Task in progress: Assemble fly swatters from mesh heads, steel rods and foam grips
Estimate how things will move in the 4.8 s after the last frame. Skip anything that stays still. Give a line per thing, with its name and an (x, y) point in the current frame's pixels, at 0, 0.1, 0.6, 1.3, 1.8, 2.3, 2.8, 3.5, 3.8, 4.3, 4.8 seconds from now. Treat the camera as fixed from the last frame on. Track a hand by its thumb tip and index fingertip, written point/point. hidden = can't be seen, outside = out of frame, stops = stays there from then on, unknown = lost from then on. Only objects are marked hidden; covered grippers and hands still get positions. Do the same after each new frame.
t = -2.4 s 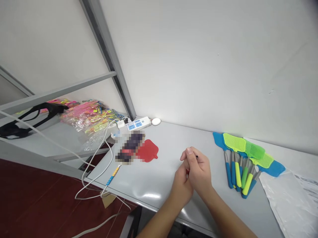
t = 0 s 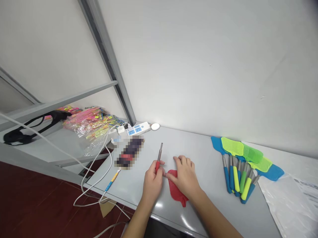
telescopic steel rod with red grip: (158, 161) (159, 162) (163, 166) (172, 168) (172, 168) (173, 171) (173, 171) (171, 171) (172, 172) (178, 170) (190, 176)
red mesh swatter head: (176, 187) (177, 183) (187, 171) (193, 177) (211, 171) (212, 176) (211, 176) (209, 177) (209, 177) (219, 177) (228, 158)
left hand: (161, 167)/(164, 164) (161, 167)/(164, 164) (167, 167)/(164, 177) (173, 170)/(172, 171) (173, 170)/(171, 170) (176, 172)/(172, 174) (175, 173)/(172, 174) (173, 172)/(171, 173) (175, 173)/(173, 174) (181, 170)/(179, 173) (199, 178)/(198, 185)
right hand: (167, 172)/(173, 159) (170, 167)/(174, 162) (187, 152)/(188, 156) (186, 163)/(196, 161) (211, 154)/(216, 161) (210, 157)/(215, 166) (209, 157)/(215, 166) (208, 158)/(214, 166) (208, 159)/(216, 166) (216, 158)/(226, 165) (270, 161)/(229, 154)

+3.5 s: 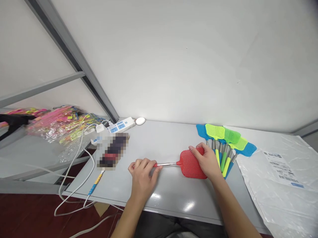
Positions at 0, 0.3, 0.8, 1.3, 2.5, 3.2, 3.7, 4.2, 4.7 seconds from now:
telescopic steel rod with red grip: (157, 165) (158, 166) (163, 163) (173, 167) (188, 210) outside outside hidden hidden
red mesh swatter head: (193, 164) (193, 164) (201, 163) (208, 144) (218, 156) hidden hidden hidden hidden
left hand: (159, 166)/(157, 166) (160, 166)/(159, 168) (166, 163)/(164, 165) (182, 167)/(181, 174) (198, 186)/(206, 199) outside outside outside unknown
right hand: (191, 146)/(197, 154) (190, 148)/(198, 154) (197, 146)/(206, 151) (241, 143)/(208, 141) (207, 172)/(200, 181) outside outside unknown

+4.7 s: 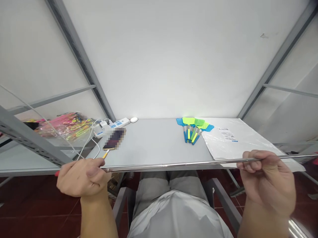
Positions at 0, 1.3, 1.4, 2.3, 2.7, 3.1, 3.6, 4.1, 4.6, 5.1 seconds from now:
telescopic steel rod with red grip: (189, 164) (193, 153) (190, 153) (158, 154) (151, 153) (160, 153) (187, 154) (183, 153) (190, 153) (168, 152)
red mesh swatter head: hidden (287, 139) (283, 140) (280, 147) (274, 150) (290, 147) (286, 144) (282, 137) (276, 143) (272, 144)
left hand: (93, 168)/(107, 165) (128, 149)/(138, 154) (128, 149)/(136, 158) (123, 148)/(127, 154) (126, 148)/(127, 156) (116, 147)/(117, 154) (107, 150)/(112, 159) (114, 155)/(121, 163) (138, 151)/(144, 158) (104, 152)/(105, 158)
right hand: (269, 156)/(258, 160) (234, 146)/(227, 151) (233, 146)/(225, 151) (208, 148)/(202, 149) (218, 147)/(207, 149) (239, 144)/(232, 148) (246, 145)/(239, 149) (214, 147)/(207, 152) (203, 147)/(198, 151) (223, 144)/(218, 146)

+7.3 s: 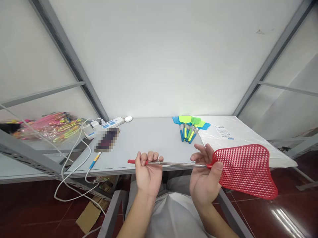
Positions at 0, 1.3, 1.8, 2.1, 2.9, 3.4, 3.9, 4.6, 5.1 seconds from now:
telescopic steel rod with red grip: (166, 163) (182, 140) (186, 133) (185, 127) (187, 132) (177, 127) (162, 128) (153, 128) (148, 124)
red mesh swatter head: (244, 170) (211, 127) (196, 115) (185, 110) (189, 117) (183, 121) (174, 126) (167, 128) (161, 124)
bunch of blue and green fly swatters: (189, 128) (189, 128) (189, 128) (189, 128) (189, 128) (180, 129) (167, 132) (160, 132) (154, 127)
left hand: (142, 151)/(144, 166) (172, 136)/(174, 140) (185, 124)/(188, 132) (187, 119)/(186, 127) (190, 122)/(185, 119) (182, 129)/(182, 123) (165, 134)/(165, 124) (156, 131)/(155, 124) (150, 126)/(150, 120)
right hand: (219, 162)/(207, 146) (196, 122)/(190, 123) (189, 131)/(187, 127) (193, 132)/(192, 128) (190, 135)/(193, 128) (172, 143)/(170, 129) (169, 146)/(165, 141) unknown

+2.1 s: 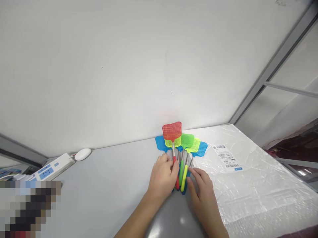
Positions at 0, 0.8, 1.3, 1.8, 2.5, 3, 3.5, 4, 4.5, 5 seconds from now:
telescopic steel rod with red grip: (175, 165) (179, 166) (164, 155) (141, 165) (128, 165) (120, 156) (101, 158) (107, 156) stops
red mesh swatter head: (172, 131) (179, 138) (171, 142) (159, 157) (150, 159) (141, 151) (136, 152) (136, 149) stops
bunch of blue and green fly swatters: (183, 157) (181, 157) (168, 157) (148, 171) (137, 169) (128, 160) (122, 164) stops
left hand: (178, 160)/(177, 173) (181, 157)/(174, 148) (171, 165)/(169, 152) (143, 186)/(143, 164) (128, 182)/(127, 163) (119, 168)/(120, 154) (117, 170)/(119, 156) (152, 220)/(153, 201) outside/(159, 197) (154, 218)/(153, 183)
right hand: (189, 180)/(187, 170) (185, 182)/(188, 165) (155, 212)/(149, 182) (151, 225)/(143, 212) unknown

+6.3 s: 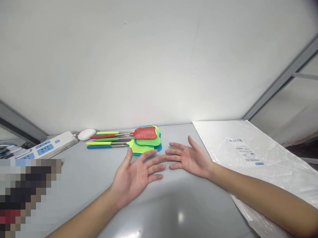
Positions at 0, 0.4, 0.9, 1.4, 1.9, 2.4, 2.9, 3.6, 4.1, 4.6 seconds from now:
telescopic steel rod with red grip: (113, 136) (113, 136) (115, 139) (115, 141) (150, 152) (166, 188) (161, 197) (157, 206) stops
red mesh swatter head: (145, 133) (145, 133) (147, 137) (148, 141) (181, 132) (189, 142) (181, 145) (186, 152) (198, 159) (186, 151)
left hand: (132, 149)/(158, 152) (130, 145)/(152, 151) (110, 141)/(116, 133) (117, 142)/(119, 140) (152, 152)/(151, 153) (179, 162)/(182, 173) (172, 167)/(176, 178) (173, 175)/(178, 188) (177, 182)/(190, 181) (172, 171)/(180, 185)
right hand: (189, 137)/(171, 145) (188, 138)/(169, 146) (183, 146)/(166, 156) (181, 148)/(166, 158) (183, 148)/(172, 154) (191, 145)/(188, 158) (180, 153)/(182, 160) (186, 170)/(175, 163) (188, 139)/(182, 146) (189, 158)/(182, 155)

